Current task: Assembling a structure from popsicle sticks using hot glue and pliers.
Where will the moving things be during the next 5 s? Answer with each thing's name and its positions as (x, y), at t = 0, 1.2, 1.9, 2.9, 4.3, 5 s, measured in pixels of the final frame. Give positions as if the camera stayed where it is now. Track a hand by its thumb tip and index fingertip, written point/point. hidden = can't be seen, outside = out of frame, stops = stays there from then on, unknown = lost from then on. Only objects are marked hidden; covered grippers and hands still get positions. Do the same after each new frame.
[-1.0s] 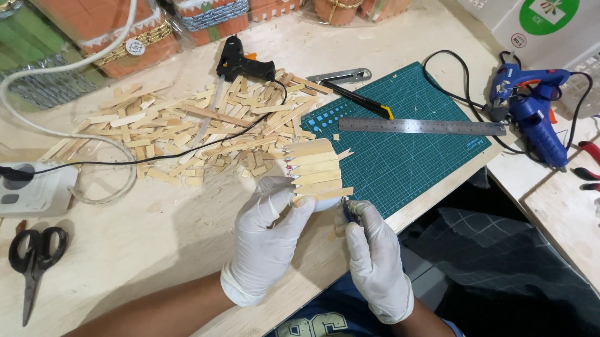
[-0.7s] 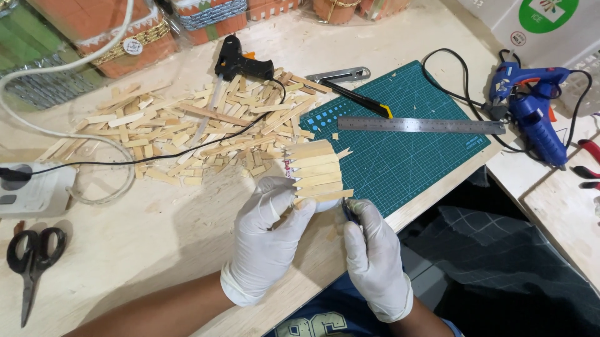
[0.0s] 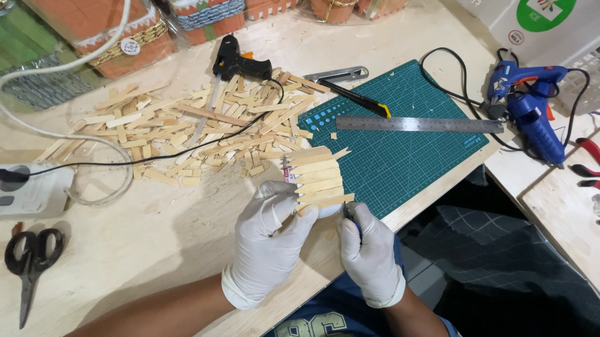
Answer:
round container clad in popsicle sticks: (314, 179) (296, 215) (286, 217) stops
blue-handled cutting pliers: (351, 218) (352, 161) (321, 162) (319, 164) (324, 169) (315, 165)
wooden popsicle stick: (326, 201) (330, 142) (283, 151) (281, 151) (282, 162) (279, 157)
left hand: (313, 205)/(315, 193) (301, 240)/(298, 220) (288, 154)/(289, 145) (282, 156)/(289, 152) (285, 164)/(293, 155) (282, 157)/(288, 147)
right hand: (346, 220)/(344, 222) (354, 167)/(347, 173) (313, 166)/(315, 150) (312, 166)/(309, 158) (310, 171)/(319, 171) (308, 167)/(304, 158)

